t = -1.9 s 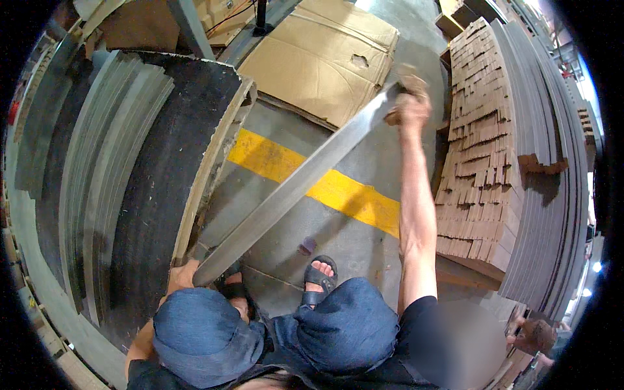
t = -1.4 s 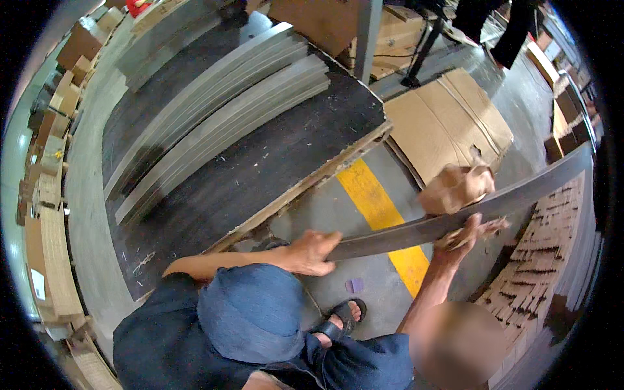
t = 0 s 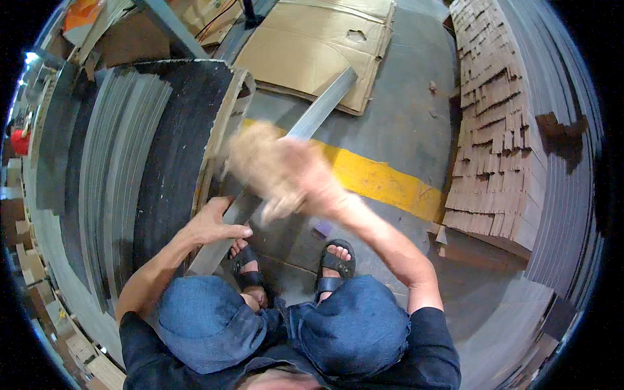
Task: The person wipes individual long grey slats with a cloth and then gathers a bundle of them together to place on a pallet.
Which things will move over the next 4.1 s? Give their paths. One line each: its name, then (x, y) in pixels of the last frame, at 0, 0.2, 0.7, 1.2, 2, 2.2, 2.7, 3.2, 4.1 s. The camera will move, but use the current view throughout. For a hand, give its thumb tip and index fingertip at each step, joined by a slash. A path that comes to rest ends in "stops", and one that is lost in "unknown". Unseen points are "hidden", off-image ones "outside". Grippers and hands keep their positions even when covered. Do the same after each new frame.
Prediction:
crumpled tan cloth: (261, 166) (268, 188) (353, 100) (291, 159) (254, 214) (259, 211) (275, 216) (290, 198) (304, 210)
long grey slat: (265, 175) (292, 166) (261, 93) (144, 100) (224, 199) (136, 157) (129, 164) hidden hidden
left hand: (248, 234)/(250, 210) (245, 244)/(243, 222) (247, 155)/(247, 141) (195, 121)/(206, 63) (206, 237)/(188, 201) (135, 232)/(114, 207) (121, 226)/(107, 203) (180, 200)/(174, 168) (291, 215)/(296, 206)
right hand: (289, 178)/(275, 158) (288, 173)/(273, 163) (351, 109)/(353, 87) (279, 174)/(281, 146) (265, 193)/(261, 177) (269, 207)/(266, 182) (281, 214)/(272, 195) (281, 201)/(280, 180) unknown

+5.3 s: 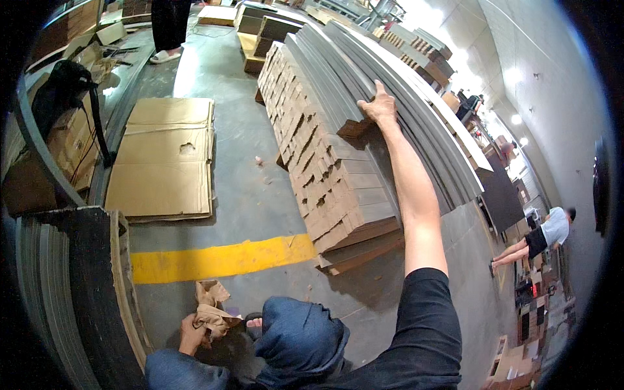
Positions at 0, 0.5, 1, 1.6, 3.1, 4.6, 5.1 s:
crumpled tan cloth: (213, 312) (211, 315) (211, 315) (211, 315) (200, 268) (184, 252) (194, 251)
bundle of long grey slats: (343, 66) (350, 69) (296, 108) (165, 195) (165, 205) stops
long grey slat: hidden hidden hidden hidden (193, 197) (199, 281) (200, 268)
left hand: (207, 323)/(201, 312) (227, 173)/(225, 183) (298, 142)/(296, 139) (163, 249)/(157, 229) (197, 280)/(191, 274) (195, 335)/(183, 327) (189, 356)/(178, 351)
right hand: (360, 102)/(375, 83) (354, 105)/(365, 89) (276, 191)/(296, 147) (183, 294)/(169, 258) (193, 261)/(191, 250) (191, 259)/(190, 241) (208, 254)/(193, 241)

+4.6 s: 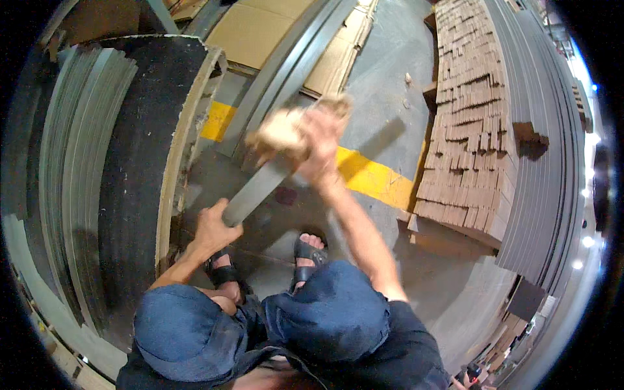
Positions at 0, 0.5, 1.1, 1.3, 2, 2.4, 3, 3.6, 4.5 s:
crumpled tan cloth: (291, 132) (307, 139) (421, 80) (406, 75) (272, 174) (345, 124) (306, 161) (306, 165) (327, 132)
long grey slat: (283, 168) (293, 153) (295, 151) (322, 134) (123, 108) (162, 179) (144, 192) (266, 107) (149, 180)
left hand: (241, 223)/(233, 208) (220, 243)/(211, 231) (200, 267)/(191, 247) (226, 244)/(217, 224) (252, 190)/(225, 132) (151, 189)/(144, 161) (131, 208)/(123, 162) (245, 165)/(239, 145) (150, 254)/(127, 229)
right hand: (291, 141)/(304, 123) (318, 148)/(310, 126) (421, 76)/(416, 64) (424, 75)/(407, 62) (284, 168)/(295, 141) (339, 127)/(344, 112) (294, 163)/(298, 130) (301, 172)/(307, 134) (335, 110)/(334, 104)

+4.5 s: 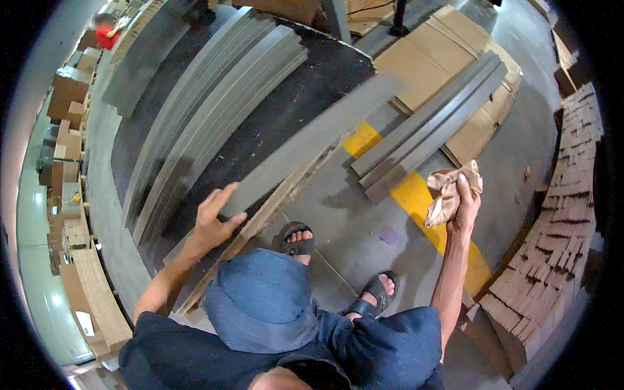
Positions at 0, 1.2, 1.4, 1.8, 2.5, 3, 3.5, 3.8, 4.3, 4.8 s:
crumpled tan cloth: (450, 193) (425, 169) (438, 115) (446, 128) (466, 163) (432, 166) (409, 187) (380, 195) (420, 153) (472, 128)
long grey slat: (288, 156) hidden hidden (257, 139) stops
long grey slat: hidden hidden hidden hidden hidden (444, 128) (415, 161) (412, 168) (398, 170) (397, 175)
left hand: (245, 215)/(239, 183) (444, 63)/(475, 19) (417, 50)/(445, 12) (401, 64)/(418, 30) (209, 236)/(273, 122) (363, 185)/(371, 172) (371, 193)/(377, 193) (365, 167)/(382, 185) (359, 203)/(360, 213) (273, 251)/(280, 239)
right hand: (463, 177)/(464, 170) (413, 169)/(422, 152) (411, 88)/(421, 72) (438, 111)/(449, 105) (445, 150)/(457, 143) (430, 149)/(431, 152) (415, 167)/(415, 161) (369, 205)/(382, 184) (410, 166)/(414, 149) (463, 135)/(467, 124)

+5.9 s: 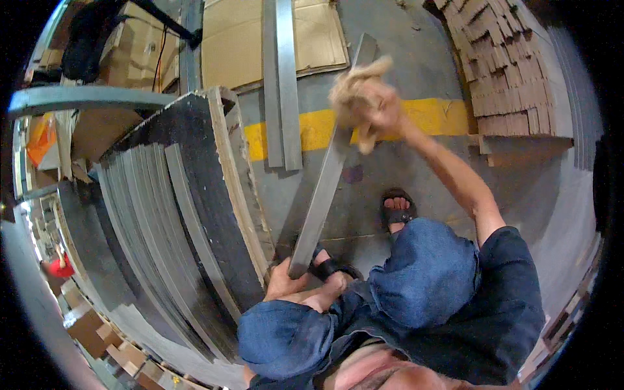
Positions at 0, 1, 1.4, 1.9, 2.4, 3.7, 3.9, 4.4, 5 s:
crumpled tan cloth: (358, 96) (406, 6) (381, 21) (291, 134) (295, 112) (358, 40) (345, 85) (339, 95) (335, 144)
long grey slat: (336, 151) (364, 123) (334, 106) (304, 70) (217, 204) (302, 191) (297, 209) (201, 229) (199, 231)
left hand: (308, 274)/(303, 263) (309, 270)/(301, 256) (304, 257)/(297, 243) (331, 187)/(311, 161) (190, 254)/(170, 196) (289, 253)/(287, 235) (287, 259)/(268, 228) (226, 274)/(196, 261) (217, 260)/(193, 252)
right hand: (355, 114)/(349, 95) (422, 2)/(421, 3) (398, 7)/(393, 8) (300, 125)/(302, 117) (309, 130)/(305, 123) (361, 32)/(348, 28) (328, 71)/(324, 66) (341, 70)/(335, 63) (331, 126)/(325, 123)

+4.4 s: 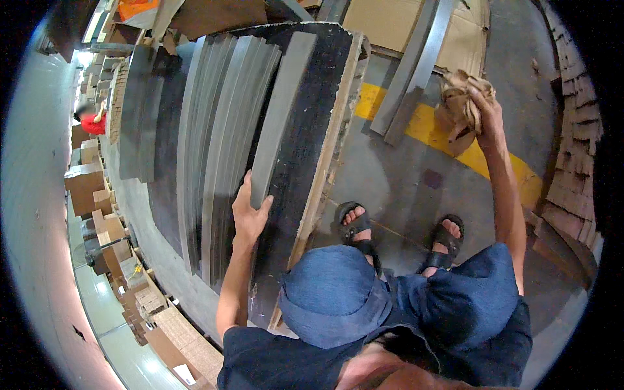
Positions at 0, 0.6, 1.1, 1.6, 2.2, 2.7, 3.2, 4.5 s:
crumpled tan cloth: (461, 107) (436, 144) (432, 158) (434, 115) (511, 32) (423, 117) (516, 82) (439, 89)
long grey slat: (270, 146) (265, 148) (260, 169) stops
long grey slat: (425, 66) (425, 66) (418, 49) (441, 54) (442, 118) (435, 132) (439, 161) (376, 147)
left hand: (269, 199)/(249, 171) (268, 182)/(250, 162) (404, 128)/(401, 105) (425, 156)/(414, 140) (337, 240)/(332, 222) (351, 225)/(347, 208) (364, 229)/(364, 214) (327, 182)/(328, 155)
right hand: (474, 88)/(470, 80) (442, 127)/(436, 122) (457, 144)/(451, 132) (435, 136)/(434, 117) (505, 39)/(505, 24) (429, 132)/(420, 123) (466, 151)/(468, 135) (455, 105)/(446, 92)

